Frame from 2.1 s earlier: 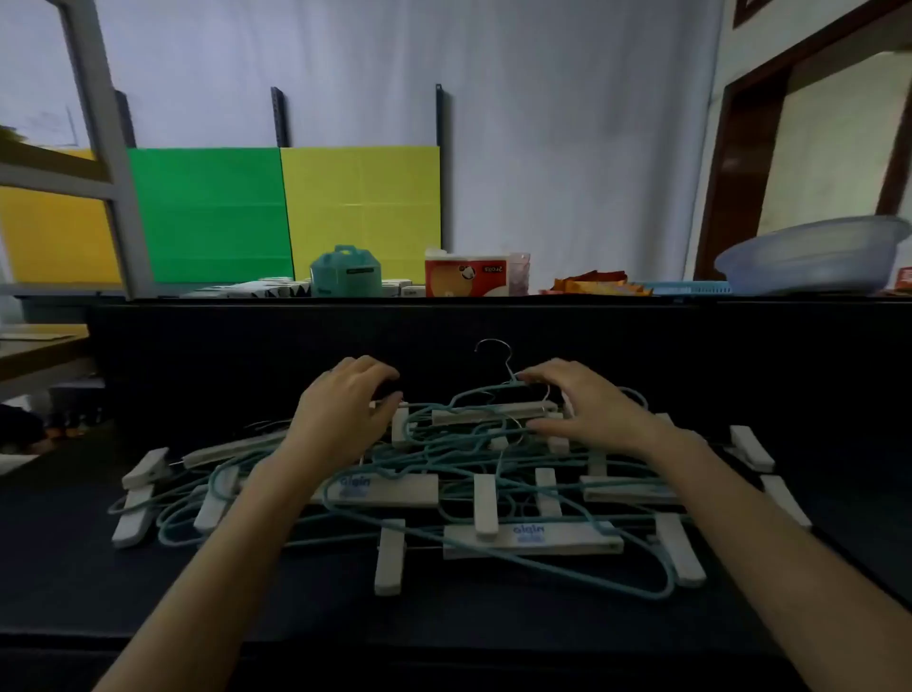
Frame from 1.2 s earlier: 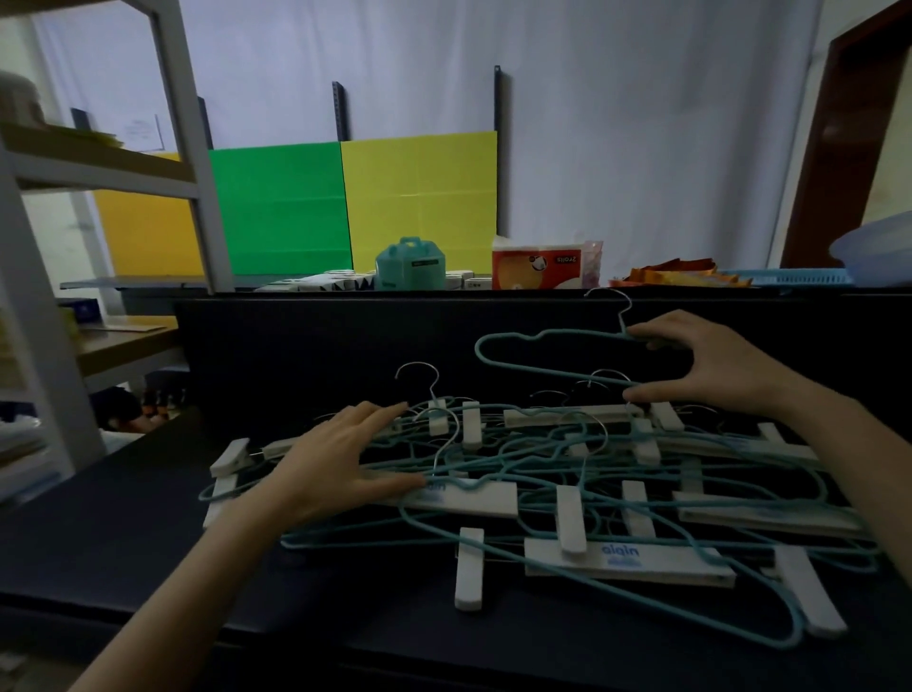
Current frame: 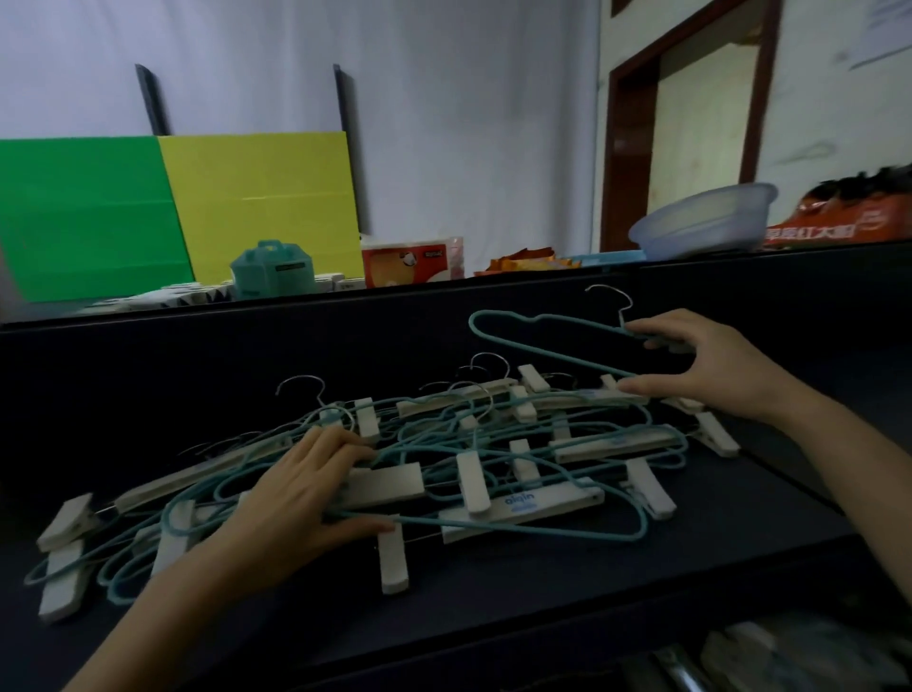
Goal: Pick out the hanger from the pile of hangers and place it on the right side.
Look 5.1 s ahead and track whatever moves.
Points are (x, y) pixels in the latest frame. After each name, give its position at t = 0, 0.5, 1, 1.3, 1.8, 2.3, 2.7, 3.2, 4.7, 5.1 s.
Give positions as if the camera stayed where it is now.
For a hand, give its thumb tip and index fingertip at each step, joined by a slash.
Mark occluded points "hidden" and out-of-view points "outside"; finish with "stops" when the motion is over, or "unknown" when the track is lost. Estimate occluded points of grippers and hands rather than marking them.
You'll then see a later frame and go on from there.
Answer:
teal wire hanger: (620, 351) (771, 338) outside outside outside (867, 412) stops
teal wire hanger: (482, 492) (570, 414) (862, 422) (891, 419) (875, 418) (866, 418) stops
teal wire hanger: hidden hidden hidden hidden hidden hidden hidden hidden (341, 409) (400, 311)
left hand: (399, 510)/(382, 459) (521, 459)/(476, 394) (880, 444)/(787, 395) (908, 429)/(834, 394) (888, 414)/(802, 398) (784, 380)/(768, 379) (783, 387)/(762, 385) (672, 470)/(641, 471) (179, 454)/(182, 451) (237, 480)/(252, 452)
right hand: (620, 385)/(615, 322) (790, 377)/(764, 313) outside outside outside (905, 422)/(841, 382) (892, 398)/(836, 363) (771, 420)/(723, 396) (368, 429)/(357, 366) (416, 341)/(431, 279)

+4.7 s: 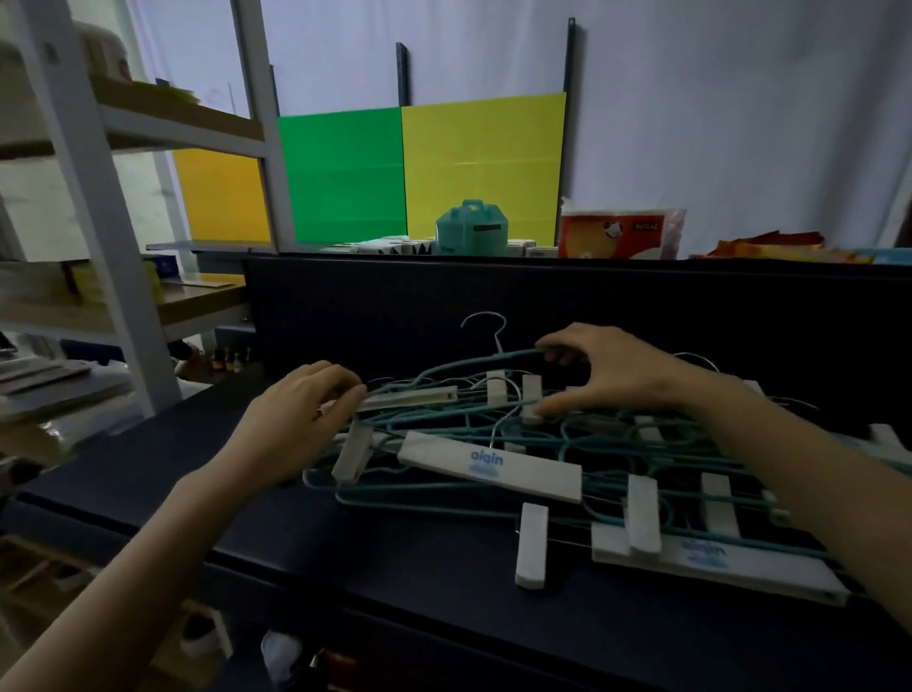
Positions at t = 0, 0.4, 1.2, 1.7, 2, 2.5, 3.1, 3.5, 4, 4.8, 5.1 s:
teal wire hanger: (506, 378) (601, 288) (891, 439) outside outside outside outside outside outside stops
white clip hanger: (489, 465) (489, 465) (471, 433) (610, 478) outside outside outside outside outside outside outside
left hand: (364, 382)/(367, 380) (402, 421)/(420, 398) (455, 447)/(475, 414) (624, 521)/(625, 447) outside unknown
right hand: (529, 407)/(530, 338) (609, 323)/(640, 254) outside outside unknown

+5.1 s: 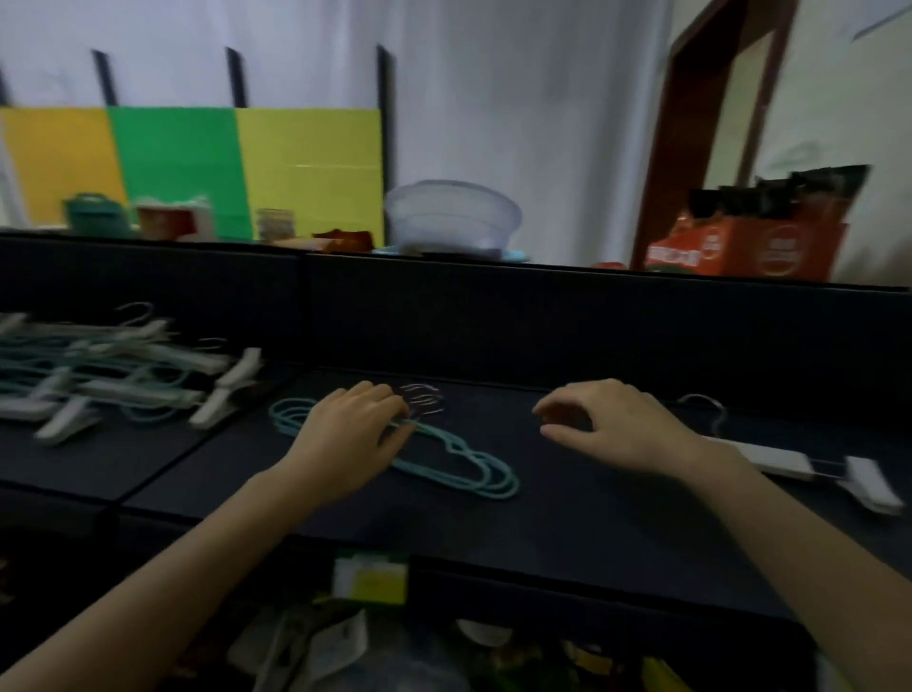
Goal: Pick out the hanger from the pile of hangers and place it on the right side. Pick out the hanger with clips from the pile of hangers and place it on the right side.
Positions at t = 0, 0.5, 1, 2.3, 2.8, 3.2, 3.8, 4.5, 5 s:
teal wire hanger: hidden hidden hidden (127, 303) (97, 367) (66, 368) (118, 377) (219, 355) (417, 425)
white clip hanger: (82, 332) (82, 332) (82, 332) (82, 332) (79, 332) (46, 302) (41, 285) (30, 296) (180, 386)
left hand: (421, 415)/(420, 403) (8, 466)/(24, 451) outside (24, 346)/(58, 325) (106, 329)/(117, 338) (78, 300)/(98, 285) (75, 317)/(86, 287) (82, 320)/(92, 291) (225, 426)/(241, 390)
right hand: (535, 425)/(526, 407) (182, 428)/(194, 403) (22, 400)/(47, 378) (41, 325)/(159, 289) outside/(117, 360) outside/(97, 365) outside/(173, 381) (133, 399)/(244, 345) (367, 462)/(464, 409)

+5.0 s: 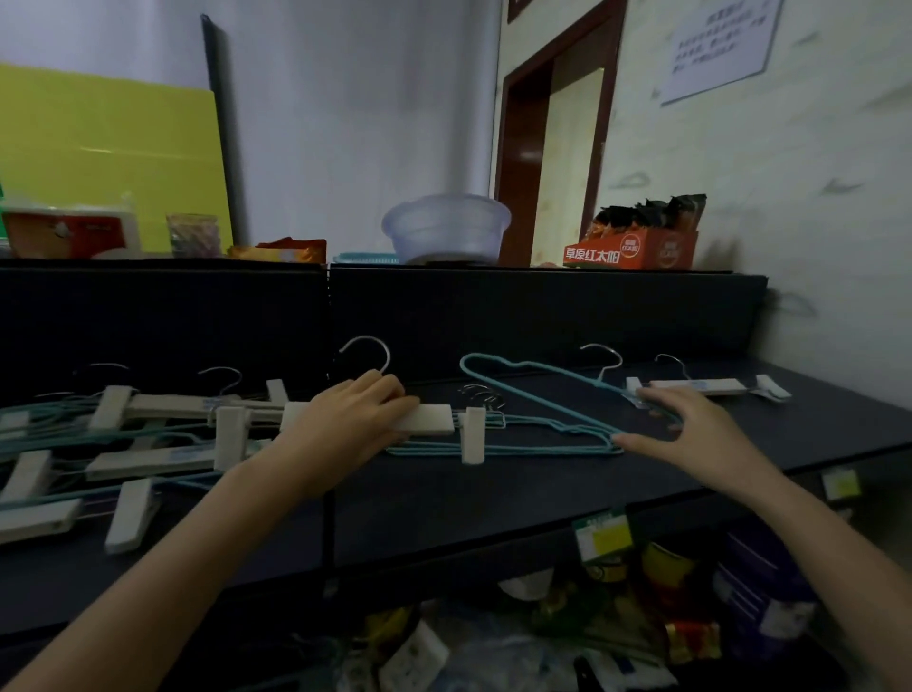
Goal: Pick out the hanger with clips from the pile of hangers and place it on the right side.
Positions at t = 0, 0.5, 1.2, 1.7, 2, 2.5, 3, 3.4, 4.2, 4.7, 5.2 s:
teal wire hanger: (587, 405) (482, 423) (488, 432) stops
white clip hanger: (368, 418) (413, 388) (605, 355) (690, 354) (689, 368) (696, 375) stops
white clip hanger: (185, 407) (185, 407) (185, 407) (185, 407) (185, 407) (185, 407) (185, 407) (185, 407) (218, 405) (229, 391) (268, 343)
teal wire hanger: hidden hidden hidden hidden hidden hidden hidden hidden hidden (2, 441) (42, 428)
left hand: (393, 453)/(412, 411) (459, 399)/(453, 361) (640, 359)/(642, 335) (722, 354)/(712, 338) (723, 366)/(707, 360) (660, 365)/(638, 352) (492, 441)/(462, 440) (263, 553)/(238, 553) (3, 456)/(1, 443) (57, 474)/(63, 415) (18, 471)/(30, 453)
right hand: (610, 435)/(626, 384) (530, 438)/(532, 388) (716, 415)/(698, 399) (806, 383)/(785, 377) (796, 373)/(777, 368) (702, 370)/(679, 359) (572, 409)/(543, 394) (391, 466)/(366, 445) (210, 408)/(219, 377) (216, 399)/(223, 382) (257, 358)/(270, 336)

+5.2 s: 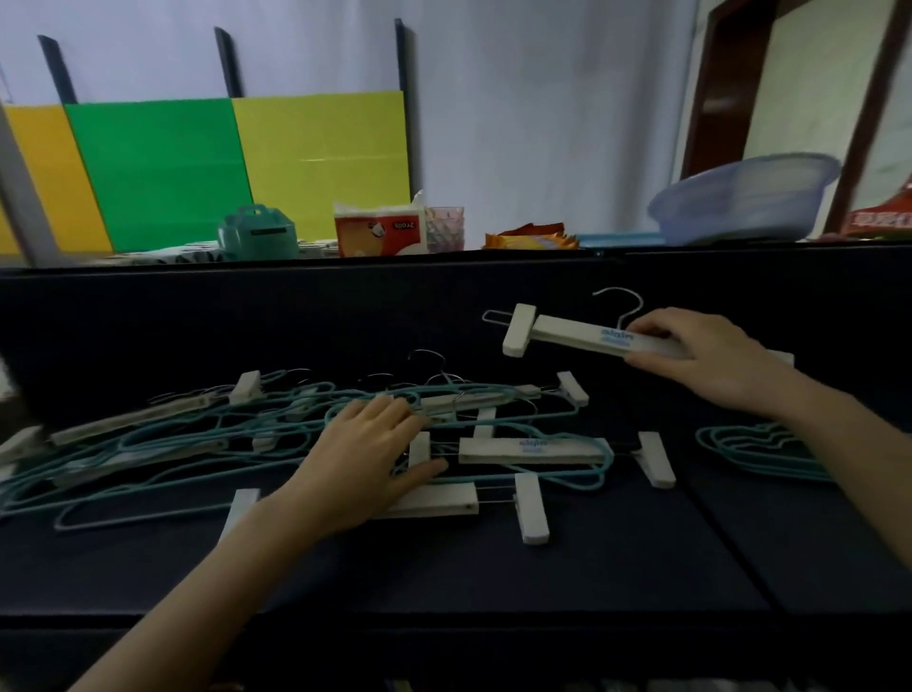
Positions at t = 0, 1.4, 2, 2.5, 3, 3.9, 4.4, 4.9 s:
white clip hanger: (617, 340) (910, 409) outside outside outside outside outside hidden
teal wire hanger: (442, 414) (591, 406) (898, 452) (905, 456) (882, 457) stops
left hand: (443, 454)/(421, 433) (568, 449)/(536, 354) outside/(805, 394) outside/(809, 413) outside outside outside (898, 519)/(827, 485)
right hand: (622, 356)/(620, 332) outside outside outside outside outside outside outside

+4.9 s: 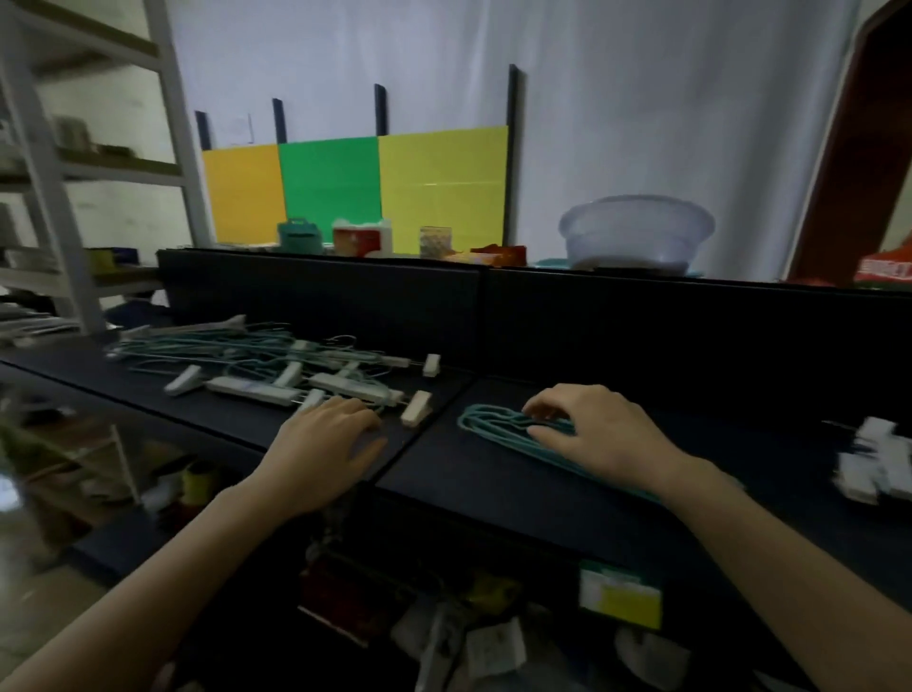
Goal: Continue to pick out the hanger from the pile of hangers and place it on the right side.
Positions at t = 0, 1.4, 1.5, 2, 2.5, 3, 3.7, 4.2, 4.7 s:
white clip hanger: (192, 330) (192, 330) (192, 330) (192, 330) (176, 310) (165, 302) (207, 303) (289, 328) (388, 359)
teal wire hanger: hidden (254, 344) (254, 344) (246, 345) (250, 345) (253, 336) (265, 325) (355, 381) (511, 433)
left hand: (396, 425)/(398, 408) (144, 327)/(151, 322) (150, 322)/(159, 315) (174, 326)/(184, 333) (158, 307)/(170, 300) (146, 299)/(158, 290) (186, 299)/(199, 288) (266, 325)/(280, 313) (367, 357)/(381, 343)
right hand: (520, 421)/(516, 401) (233, 330)/(252, 322) (229, 333)/(255, 323) (205, 337)/(277, 330) (215, 339)/(275, 330) (221, 328)/(275, 325) (228, 327)/(289, 304) (305, 391)/(397, 367) (485, 448)/(571, 421)

